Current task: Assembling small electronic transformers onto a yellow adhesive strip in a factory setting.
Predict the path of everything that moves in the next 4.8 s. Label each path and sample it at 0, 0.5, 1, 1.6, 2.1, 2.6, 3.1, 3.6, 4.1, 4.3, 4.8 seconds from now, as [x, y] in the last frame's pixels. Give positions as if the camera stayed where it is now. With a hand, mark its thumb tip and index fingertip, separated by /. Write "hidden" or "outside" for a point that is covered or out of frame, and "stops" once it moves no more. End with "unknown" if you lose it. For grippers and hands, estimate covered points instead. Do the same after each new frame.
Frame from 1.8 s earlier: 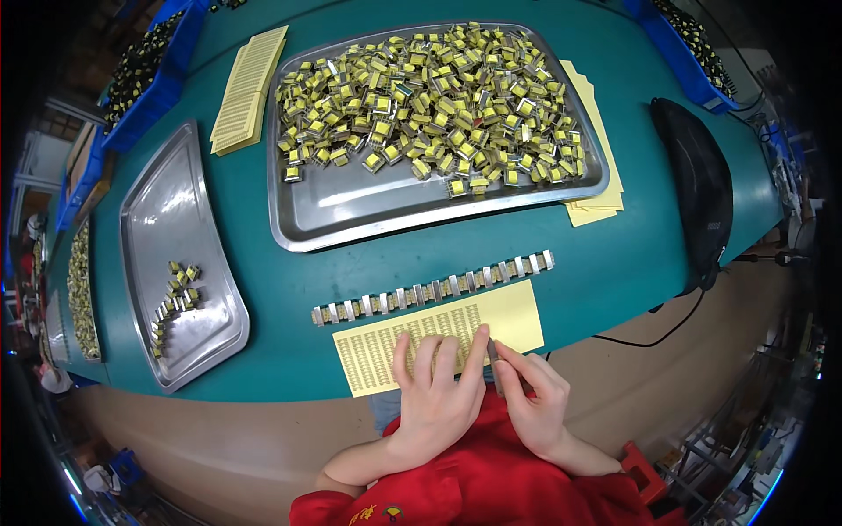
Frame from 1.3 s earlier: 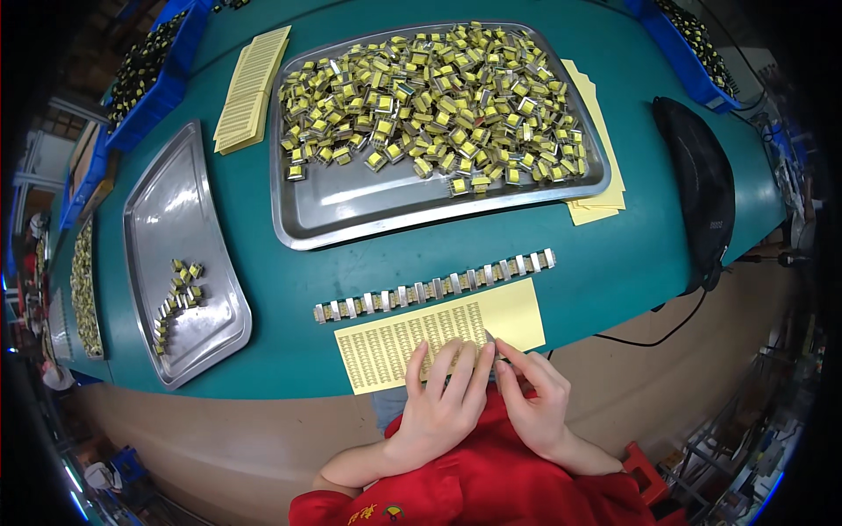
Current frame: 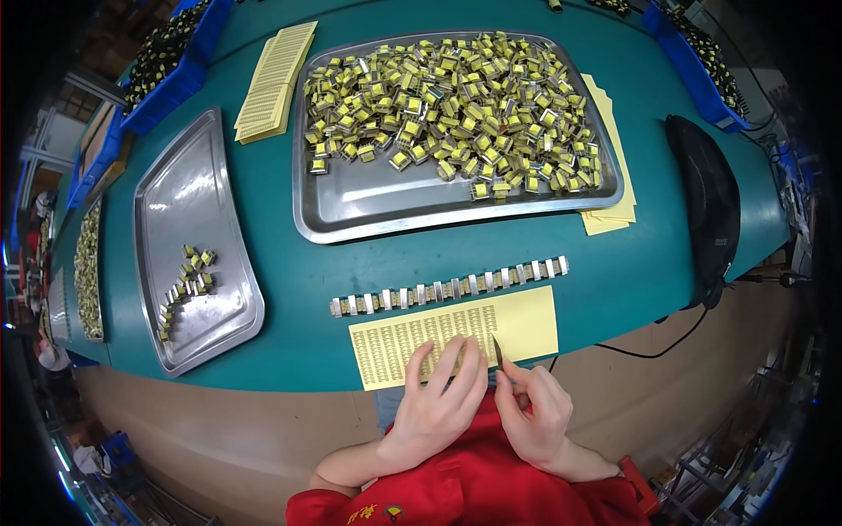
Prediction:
small metal blade: [499, 354] [501, 353] [508, 325] [384, 278] [423, 266] [444, 221] [448, 221] [420, 280] [385, 301] stops
left hand: [471, 389]/[476, 358] [472, 390]/[476, 358] [431, 374]/[431, 358] [368, 332]/[348, 280] [371, 330]/[362, 286] [385, 314]/[376, 276] [389, 311]/[381, 280] [374, 330]/[369, 292] [360, 335]/[356, 298] [357, 336]/[354, 301] [359, 336]/[355, 305]
right hand: [502, 375]/[506, 362] [504, 375]/[508, 364] [519, 335]/[527, 331] [406, 277]/[401, 271] [437, 275]/[438, 266] [456, 233]/[454, 228] [465, 220]/[461, 218] [430, 276]/[430, 271] [403, 302]/[397, 292] stops

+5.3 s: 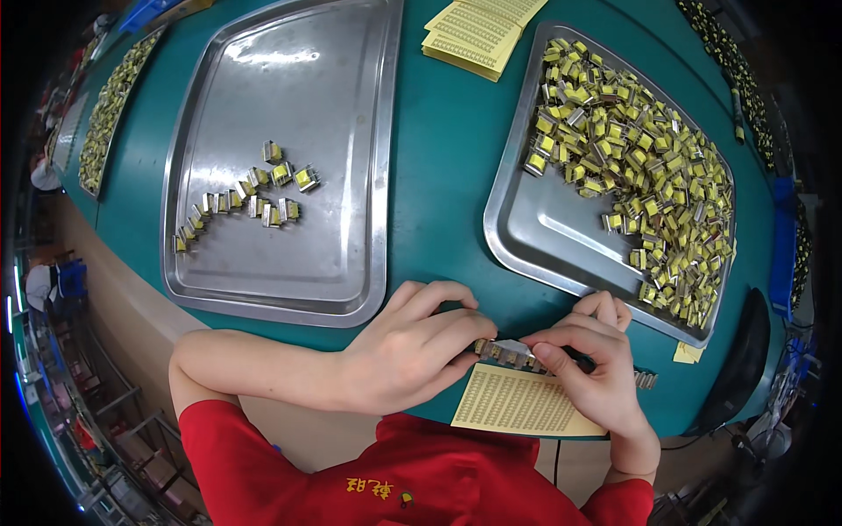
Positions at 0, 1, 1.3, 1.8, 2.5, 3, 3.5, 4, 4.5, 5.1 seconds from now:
small metal blade: [513, 346] [511, 346] [511, 346] [512, 344] [526, 352] [523, 351] [522, 351] [521, 350] [520, 348] [535, 352]
left hand: [460, 359]/[487, 334] [462, 368]/[474, 348] [467, 376]/[479, 350] [464, 374]/[479, 350] [462, 376]/[476, 355] [467, 382]/[482, 359] [467, 381]/[485, 358] [459, 381]/[494, 356] [455, 379]/[493, 357] [463, 384]/[499, 373]

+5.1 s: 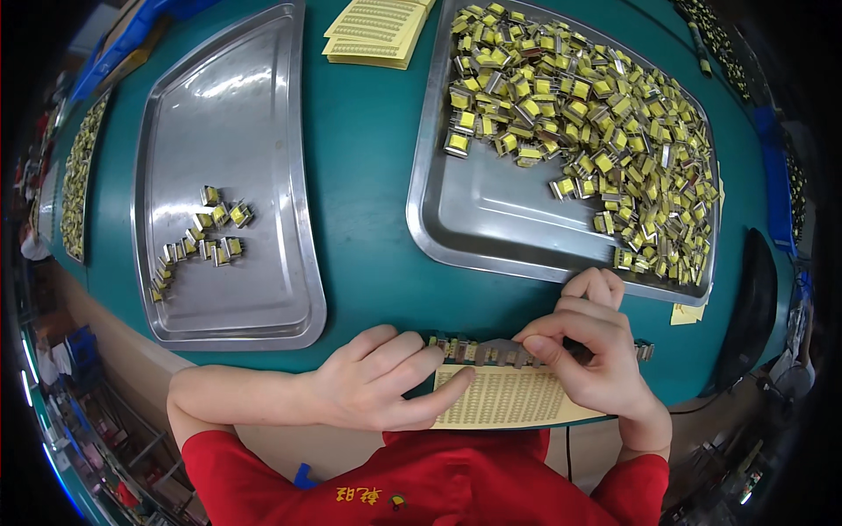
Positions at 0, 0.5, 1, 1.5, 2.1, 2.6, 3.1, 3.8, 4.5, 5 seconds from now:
small metal blade: [504, 345] [499, 347] [498, 347] [506, 345] [516, 341] [520, 340] [514, 341] [510, 345] stops
left hand: [434, 387]/[465, 372] [435, 387]/[461, 371] [432, 389]/[460, 370] [436, 393]/[469, 365] [443, 400]/[471, 363] [431, 396]/[463, 372] [456, 418]/[463, 389] [462, 397]/[466, 382] [462, 394]/[475, 372] [458, 390]/[479, 358]

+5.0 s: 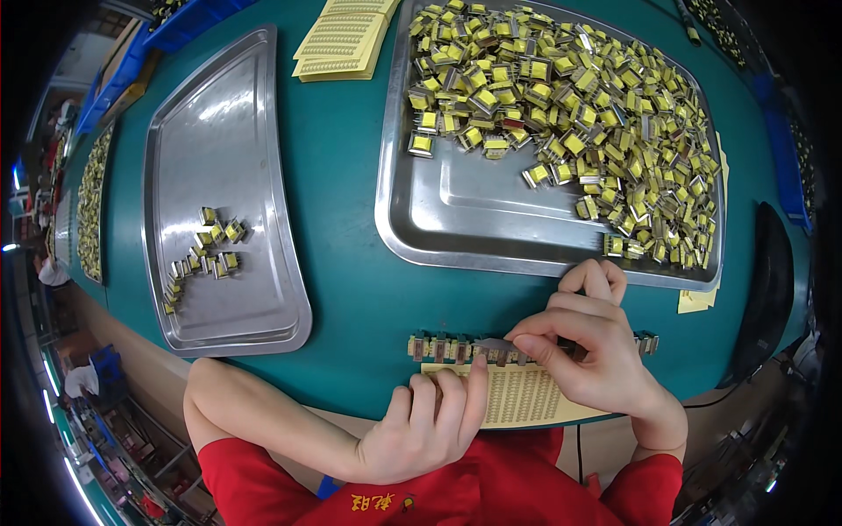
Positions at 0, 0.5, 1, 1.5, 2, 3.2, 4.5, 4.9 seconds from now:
small metal blade: [495, 343] [495, 339] [519, 343] [511, 346] [508, 347] [522, 342] stops
left hand: [449, 390]/[468, 357] [449, 389]/[468, 356] [453, 395]/[477, 369] [451, 394]/[475, 367] [453, 394]/[479, 367] [448, 394]/[487, 359] [456, 395]/[503, 367] [458, 396]/[507, 365]
right hand: [518, 342]/[521, 340] [520, 336]/[523, 335] [545, 340]/[546, 341] [537, 344]/[538, 345] [533, 345]/[535, 343] [547, 338]/[548, 339] stops

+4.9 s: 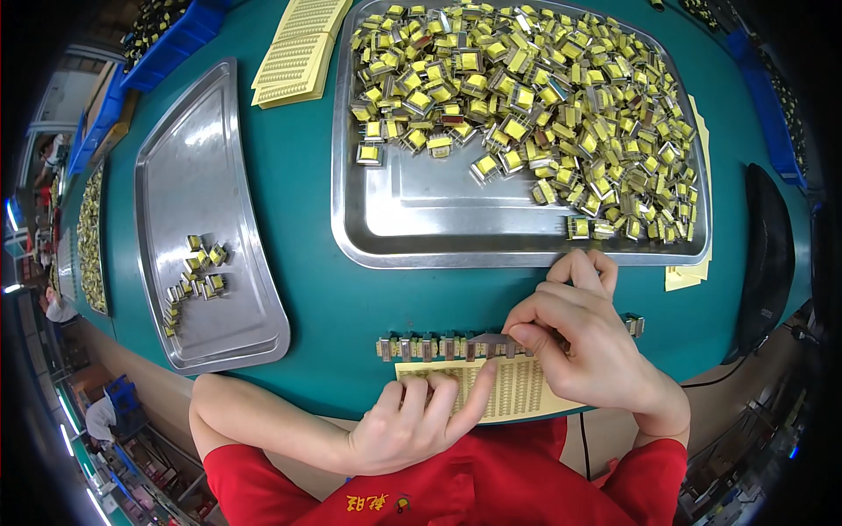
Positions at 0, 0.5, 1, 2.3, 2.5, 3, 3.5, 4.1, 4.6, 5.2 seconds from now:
small metal blade: [492, 338] [494, 338] [498, 332] [505, 336] stops
left hand: [443, 394]/[487, 360] [436, 392]/[483, 351] [437, 390]/[483, 349] [433, 393]/[503, 361] stops
right hand: [519, 330]/[521, 332] [520, 328]/[522, 330] [528, 323]/[529, 325] [533, 328]/[535, 328] [534, 327]/[534, 329] [535, 326]/[536, 328] stops

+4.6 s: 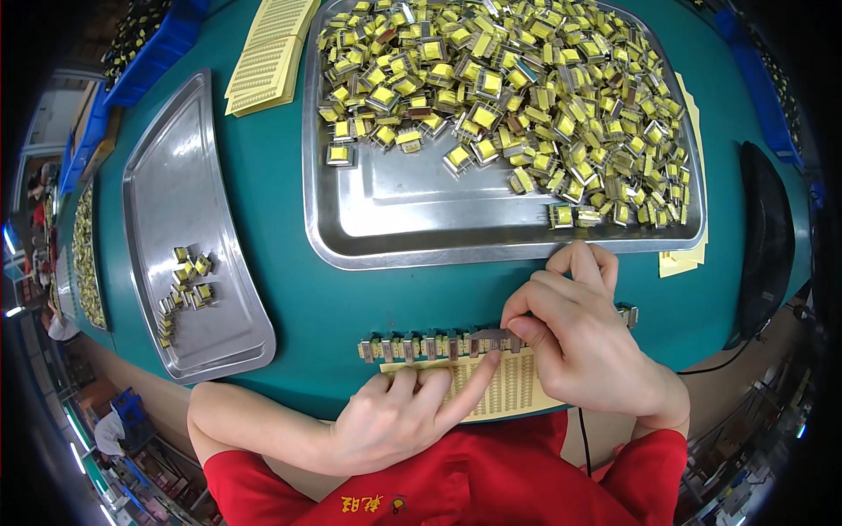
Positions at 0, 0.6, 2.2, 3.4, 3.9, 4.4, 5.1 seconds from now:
small metal blade: [493, 334] [494, 332] [507, 333] [545, 246] [566, 287] [583, 328] [549, 382]
left hand: [430, 391]/[490, 351] [429, 394]/[488, 352] [431, 385]/[507, 355] [482, 346]/[534, 307] [535, 328]/[533, 299] [501, 392]/[503, 360] [466, 420]/[510, 387]
right hand: [524, 323]/[523, 324] [527, 320]/[523, 322] [536, 324]/[536, 322] [563, 251]/[557, 241] [597, 275]/[597, 247] [587, 353]/[592, 357] [549, 399]/[556, 385]

